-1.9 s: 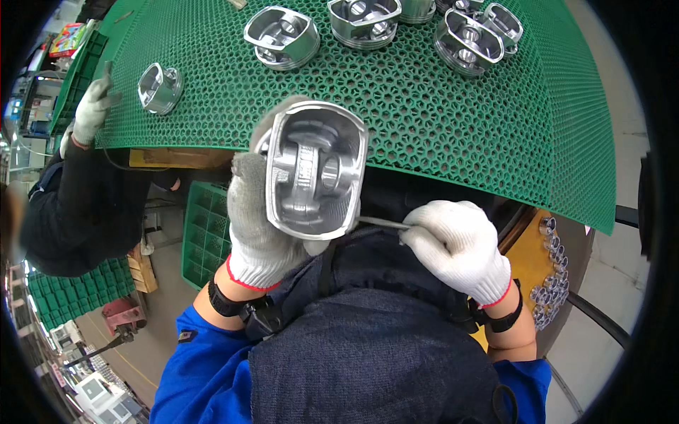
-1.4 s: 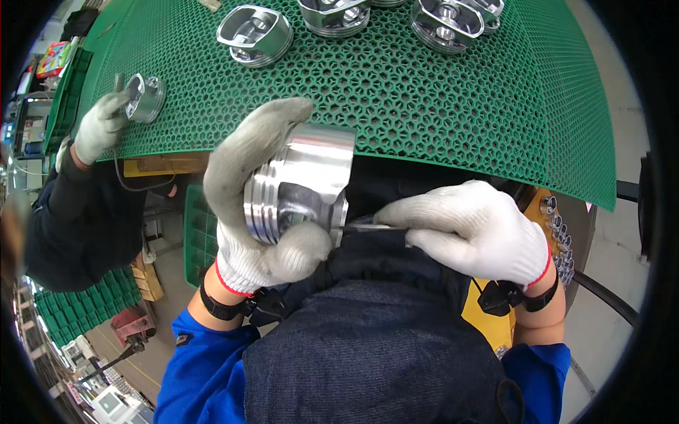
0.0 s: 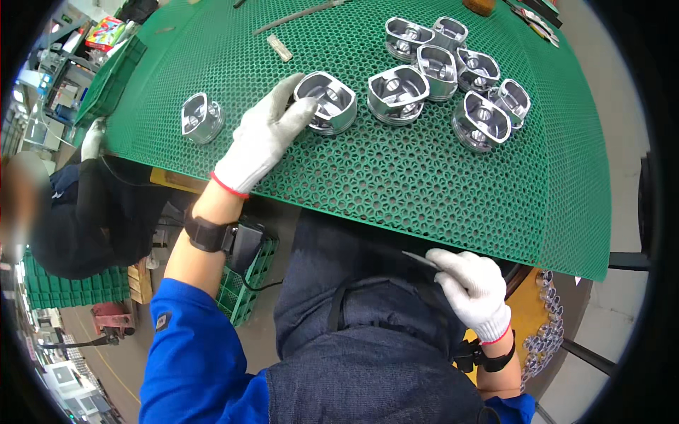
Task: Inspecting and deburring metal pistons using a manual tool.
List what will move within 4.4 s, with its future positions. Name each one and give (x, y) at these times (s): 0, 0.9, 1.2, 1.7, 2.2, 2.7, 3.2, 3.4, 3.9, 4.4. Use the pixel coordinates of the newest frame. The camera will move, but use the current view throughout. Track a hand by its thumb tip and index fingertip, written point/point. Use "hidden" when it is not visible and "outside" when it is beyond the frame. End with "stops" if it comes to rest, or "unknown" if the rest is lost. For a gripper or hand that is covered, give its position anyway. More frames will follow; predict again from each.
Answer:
thin metal deburring tool: (424, 261) (436, 266) (410, 252) (428, 259) (405, 273) (414, 256) (481, 174) (492, 143) (379, 312) (410, 249)
silver metal piston: (326, 103) (328, 229) (338, 261) (339, 217) (356, 238) (367, 246) (278, 152) (251, 120) (266, 129) (266, 129)
silver metal piston: (481, 121) (481, 121) (481, 121) (481, 121) (481, 121) (481, 121) (481, 121) (478, 121) (362, 225) (341, 240)
left hand: (316, 107)/(298, 79) (243, 191)/(355, 170) (285, 197)/(359, 200) (276, 176)/(361, 175) (295, 195)/(360, 173) (371, 273)/(340, 165) (241, 130)/(262, 115) (216, 134)/(216, 117) (350, 240)/(339, 147) (305, 195)/(388, 186)
right hand: (439, 276)/(432, 256) (446, 281)/(439, 254) (439, 274)/(429, 248) (444, 276)/(436, 254) (430, 286)/(418, 267) (444, 272)/(436, 254) (489, 202)/(488, 176) (492, 157)/(499, 124) (383, 311)/(375, 255) (431, 265)/(422, 243)

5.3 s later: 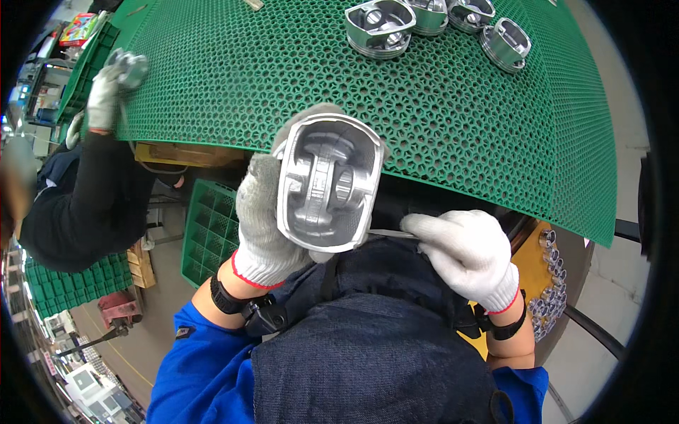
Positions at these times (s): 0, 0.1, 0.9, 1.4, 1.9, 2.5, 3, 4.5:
thin metal deburring tool: (397, 234) (423, 226) (435, 225) (520, 65) (368, 252) (395, 226) (406, 201) (380, 86)
silver metal piston: (328, 182) (330, 190) (354, 211) (185, 69) (186, 63) stops
silver metal piston: (505, 45) (505, 45) (505, 45) (506, 44) (347, 178) (302, 165) (316, 189) (226, 70)
silver metal piston: (380, 29) (380, 29) (380, 29) (380, 29) (380, 29) (380, 29) (380, 29) (362, 67)
left hand: (244, 142)/(331, 112) (249, 157)/(321, 106) (279, 168)/(362, 117) (163, 83)/(160, 71) (293, 165)/(339, 101) (218, 134)/(346, 113) (241, 145)/(342, 114) (278, 149)/(277, 96)
right hand: (427, 243)/(412, 223) (439, 241)/(429, 219) (450, 250)/(432, 220) (521, 82)/(522, 57) (400, 248)/(371, 214) (425, 242)/(402, 219) (430, 222)/(415, 194) (389, 95)/(386, 75)

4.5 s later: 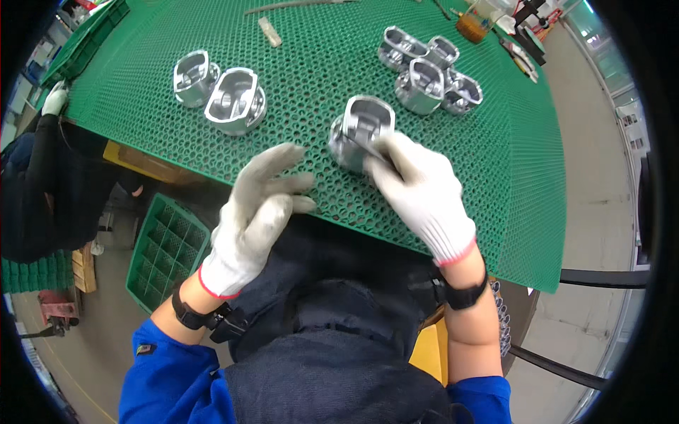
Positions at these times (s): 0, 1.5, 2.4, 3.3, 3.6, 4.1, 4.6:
thin metal deburring tool: (371, 152) (421, 206) (400, 242) hidden hidden hidden (519, 180)
silver metal piston: (361, 132) (316, 251) (307, 206) (334, 241) (358, 263) (196, 102) (146, 85)
left hand: (283, 199)/(281, 142) (268, 182)/(360, 202) (168, 192)/(279, 129) (356, 298)/(305, 149) (362, 312)/(342, 187) (169, 85)/(193, 78) (194, 115)/(196, 91)
right hand: (377, 161)/(378, 142) (438, 225)/(431, 203) (409, 264)/(403, 236) (548, 344)/(543, 350) (554, 361)/(549, 366) (548, 407)/(542, 411) (509, 202)/(502, 178)

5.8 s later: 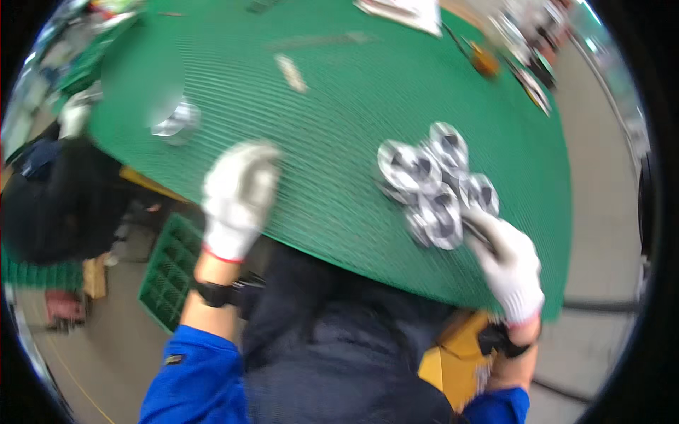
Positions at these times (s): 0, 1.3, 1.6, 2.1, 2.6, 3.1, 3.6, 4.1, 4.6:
thin metal deburring tool: (475, 231) (378, 291) (413, 293) (371, 316) (374, 321) (390, 273) (442, 240) (452, 248) (421, 204)
silver metal piston: (435, 217) (324, 278) (313, 241) (340, 271) (364, 304) (361, 306) (232, 138) (222, 98) (220, 106)
silver metal piston: (406, 170) (406, 170) (406, 170) (406, 170) (406, 170) (406, 170) (406, 170) (406, 170) (410, 193)
left hand: (272, 167)/(275, 152) (291, 239)/(364, 231) (225, 246)/(285, 185) (262, 244)/(351, 230) (358, 357)/(358, 253) (334, 282)/(371, 259) (201, 134)/(200, 115) (235, 116)/(217, 88) (324, 278)/(320, 204)
right hand: (469, 244)/(468, 216) (392, 311)/(383, 292) (420, 311)/(413, 291) (392, 324)/(380, 304) (402, 334)/(386, 319) (425, 291)/(415, 270) (445, 254)/(448, 232) (453, 261)/(456, 238) (420, 217)/(428, 204)

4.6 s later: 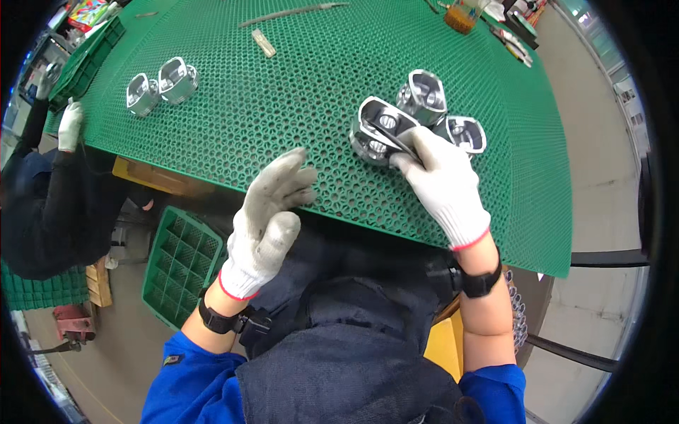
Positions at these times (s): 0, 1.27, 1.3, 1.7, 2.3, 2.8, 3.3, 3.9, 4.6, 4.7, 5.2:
thin metal deburring tool: (397, 142) (379, 242) (376, 241) (387, 247) (374, 204) (480, 183) (486, 175) (488, 161) (496, 180) (487, 172) (490, 179)
silver metal piston: (382, 130) (306, 217) (309, 218) (315, 223) (334, 233) (212, 102) (163, 89) stops
left hand: (295, 224)/(286, 152) (247, 183)/(332, 177) (253, 186)/(340, 183) (289, 216)/(304, 154) (319, 216)/(320, 173) (189, 92)/(204, 79) (252, 115)/(252, 100) (254, 109)/(256, 105) (260, 107)/(262, 104) (243, 104)/(245, 107) (216, 114)/(219, 102)
right hand: (397, 156)/(404, 141) (395, 259)/(382, 236) (391, 257)/(378, 234) (402, 263)/(391, 242) (423, 222)/(404, 197) (485, 200)/(487, 178) (486, 188)/(491, 170) (489, 176)/(495, 161) (494, 186)/(499, 170) (485, 179)/(489, 162) (488, 191)/(492, 176)

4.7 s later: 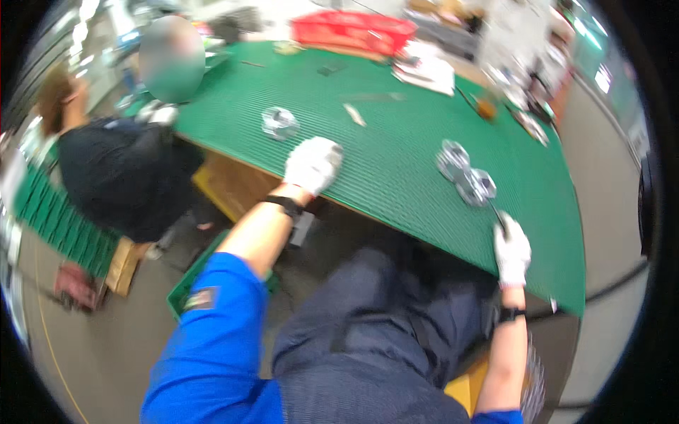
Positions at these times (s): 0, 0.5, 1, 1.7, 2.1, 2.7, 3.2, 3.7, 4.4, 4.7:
thin metal deburring tool: (501, 220) (502, 222) (471, 210) (446, 262) (428, 270) (437, 246) (428, 262) (441, 227) (472, 203) (452, 178)
silver metal piston: (476, 187) (476, 187) (476, 187) (410, 230) (406, 229) (413, 215) (426, 209) (413, 237) (312, 143) (322, 141)
left hand: (338, 152)/(336, 156) (321, 152)/(324, 145) (335, 165)/(344, 154) (393, 189)/(432, 217) (388, 184)/(422, 214) (393, 175)/(427, 193) (427, 239)/(409, 175) (403, 200)/(415, 220) (295, 140)/(293, 133) (376, 180)/(371, 160)
right hand: (499, 226)/(502, 214) (500, 231)/(503, 220) (469, 215)/(474, 197) (452, 276)/(456, 248) (441, 282)/(434, 265) (446, 261)/(444, 242) (446, 274)/(438, 261) (466, 242)/(459, 228) (471, 212)/(472, 195) (452, 190)/(454, 181)

